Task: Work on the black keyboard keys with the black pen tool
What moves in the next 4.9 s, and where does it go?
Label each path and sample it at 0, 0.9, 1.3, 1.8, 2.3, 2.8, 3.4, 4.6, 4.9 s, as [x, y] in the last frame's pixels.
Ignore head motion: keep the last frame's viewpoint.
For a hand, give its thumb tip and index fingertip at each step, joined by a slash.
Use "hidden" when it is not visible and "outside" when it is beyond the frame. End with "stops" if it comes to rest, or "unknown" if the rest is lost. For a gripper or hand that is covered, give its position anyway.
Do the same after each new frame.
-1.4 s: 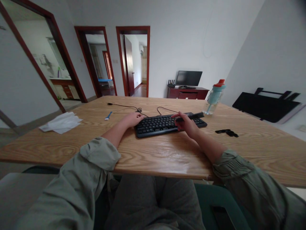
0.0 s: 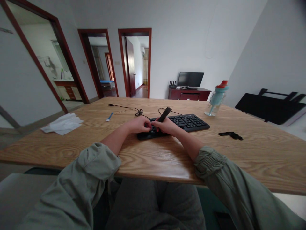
black pen tool: [163, 117] [165, 121] [164, 120] [165, 128] [163, 136] [166, 124] [166, 118] [160, 117] [157, 118]
right hand: [152, 124]/[155, 126] [151, 126]/[155, 128] [153, 127]/[155, 127] [153, 131]/[155, 132] [153, 136]/[154, 136] [155, 132]/[154, 131] [154, 123]/[158, 125] [151, 128]/[153, 125] [151, 129]/[152, 127]

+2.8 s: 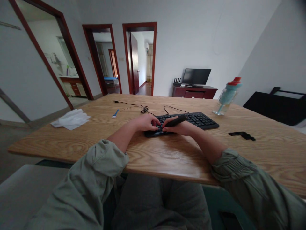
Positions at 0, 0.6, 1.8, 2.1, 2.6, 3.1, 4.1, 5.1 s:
black pen tool: [175, 122] [174, 116] [168, 115] [165, 115] [163, 115] [162, 114] [160, 114] [159, 118]
right hand: [163, 130]/[162, 129] [162, 120]/[165, 122] [159, 126]/[161, 123] [158, 127]/[160, 124] [156, 128]/[159, 125] [156, 128]/[157, 127] [155, 128]/[156, 127] [154, 130]/[154, 127]

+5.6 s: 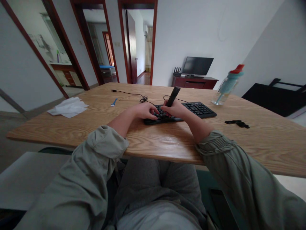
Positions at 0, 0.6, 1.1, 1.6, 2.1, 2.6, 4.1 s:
black pen tool: [172, 98] [174, 101] [175, 106] [176, 104] [177, 104] [177, 103] [174, 106]
left hand: [155, 119]/[158, 116] [157, 118]/[158, 118] [158, 118]/[157, 116] [159, 117]/[159, 117] [157, 114]/[158, 115] [159, 116]/[158, 117] [158, 111]/[156, 113]
right hand: [162, 109]/[165, 110] [160, 108]/[162, 109] [162, 109]/[162, 111] [164, 104]/[162, 111] [164, 104]/[163, 110] [165, 102]/[164, 108] [164, 110]/[165, 112]

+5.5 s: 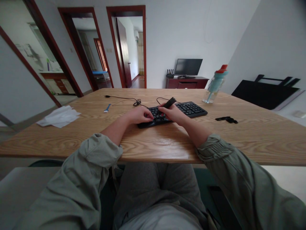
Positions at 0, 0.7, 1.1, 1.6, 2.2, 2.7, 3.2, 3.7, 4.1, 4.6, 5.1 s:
black pen tool: [168, 105] [167, 105] [166, 109] [167, 107] [166, 113] [169, 111] [167, 109] [165, 107] [164, 107] [159, 106] [157, 105]
right hand: [158, 109]/[159, 109] [158, 108]/[159, 109] [158, 114]/[158, 113] [158, 110]/[160, 111] [160, 119]/[157, 118] [164, 120]/[157, 117] unknown

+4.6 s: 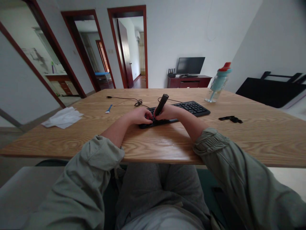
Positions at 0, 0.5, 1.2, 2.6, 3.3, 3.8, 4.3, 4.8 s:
black pen tool: [161, 106] [158, 105] [156, 106] [153, 106] [152, 106] [150, 107] stops
right hand: [157, 119]/[154, 119] [151, 118]/[152, 117] [151, 121]/[151, 119] [148, 89]/[146, 102] [146, 89]/[146, 102] [145, 91]/[146, 104] [147, 92]/[147, 105] [145, 94]/[146, 107]

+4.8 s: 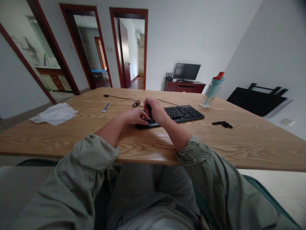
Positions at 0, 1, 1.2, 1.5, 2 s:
black pen tool: [149, 110] [183, 143] [181, 137] stops
left hand: [147, 123]/[145, 122] [129, 156]/[132, 139] [122, 161]/[134, 141] [112, 155]/[132, 143] [111, 152]/[128, 141]
right hand: [145, 95]/[146, 108] [177, 145]/[178, 145] [193, 161]/[187, 144] [237, 160]/[233, 144] [233, 157]/[228, 144]

